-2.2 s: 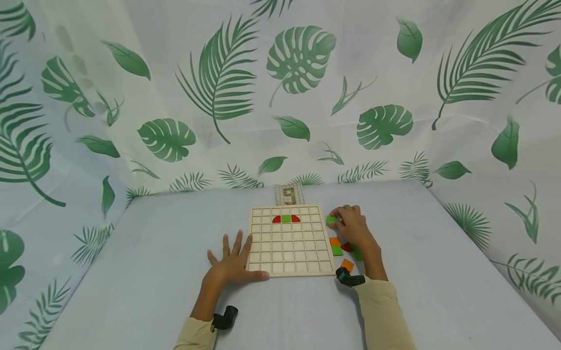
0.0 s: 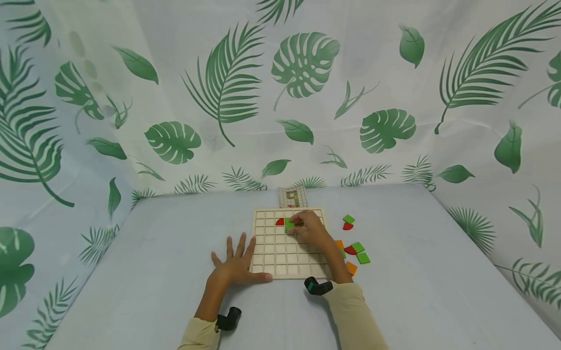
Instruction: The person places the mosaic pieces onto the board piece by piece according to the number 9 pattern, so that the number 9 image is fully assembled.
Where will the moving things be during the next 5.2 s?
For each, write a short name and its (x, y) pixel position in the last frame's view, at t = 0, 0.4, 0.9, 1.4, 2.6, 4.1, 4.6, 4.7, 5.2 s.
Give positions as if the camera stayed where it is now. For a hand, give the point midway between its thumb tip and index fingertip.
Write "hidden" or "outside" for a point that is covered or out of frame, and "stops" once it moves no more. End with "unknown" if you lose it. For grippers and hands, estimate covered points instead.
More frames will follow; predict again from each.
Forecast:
right hand: (298, 226) (293, 228) (290, 228) (289, 228) (290, 229) (323, 214) (336, 216) (339, 216) (356, 216)

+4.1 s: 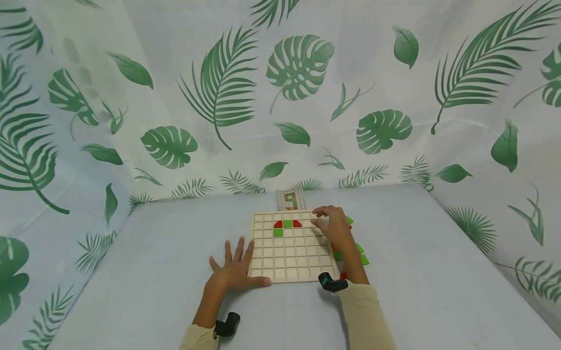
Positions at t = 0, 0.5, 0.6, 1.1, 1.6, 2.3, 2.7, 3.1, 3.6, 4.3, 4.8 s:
green square tile: (349, 221) (348, 221) (348, 221) (347, 221) (346, 220) (344, 220) (343, 220) (343, 220) (340, 219) (328, 217) (315, 223)
right hand: (321, 216) (334, 217) (337, 217) (354, 217) (356, 219) (352, 219) (352, 221) (352, 221) (349, 219) (337, 217) (324, 222)

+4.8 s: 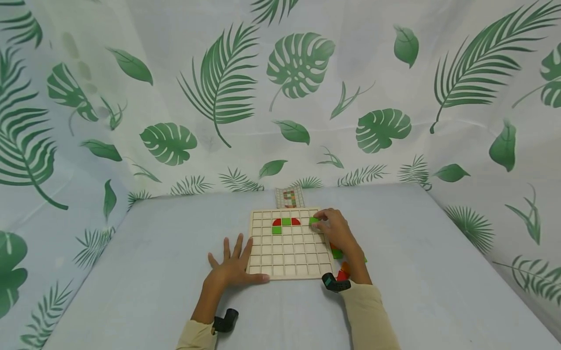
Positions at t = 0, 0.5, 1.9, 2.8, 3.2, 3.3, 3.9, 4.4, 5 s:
green square tile: (314, 222) (308, 223) (297, 228) stops
right hand: (323, 221) (316, 224) (305, 227) (305, 228) (305, 228) (305, 228) (307, 224) (330, 218) (347, 228)

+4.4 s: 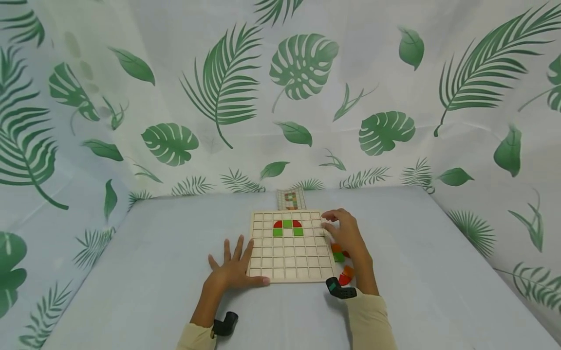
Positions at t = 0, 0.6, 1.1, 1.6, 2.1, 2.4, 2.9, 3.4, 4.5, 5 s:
red quarter-circle tile: (345, 231) (344, 230) (343, 234) (341, 234) (341, 234) (341, 234) (341, 233) (341, 232) (315, 227) (298, 230)
right hand: (331, 221) (349, 230) (351, 234) (351, 234) (351, 236) (351, 236) (352, 236) (350, 236) (324, 230) (308, 232)

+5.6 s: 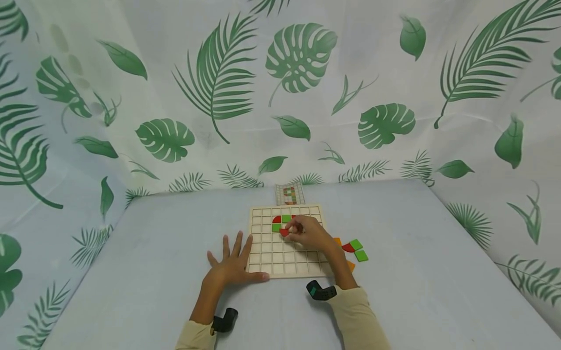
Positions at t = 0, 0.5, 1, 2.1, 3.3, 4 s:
right hand: (295, 234) (291, 236) (290, 237) (289, 237) (316, 225) (342, 228)

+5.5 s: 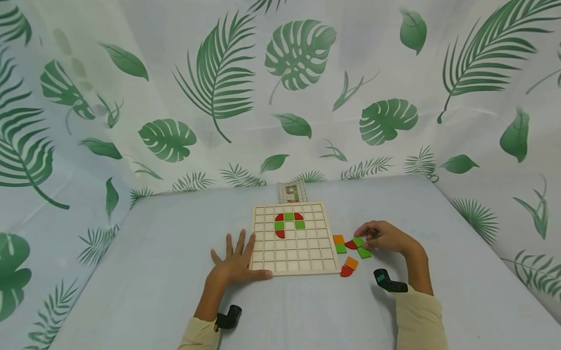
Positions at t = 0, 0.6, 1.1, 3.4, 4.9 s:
green square tile: (359, 241) (358, 237) (358, 235) (343, 225) (305, 230)
right hand: (367, 241) (367, 238) (367, 236) (352, 224) (315, 230)

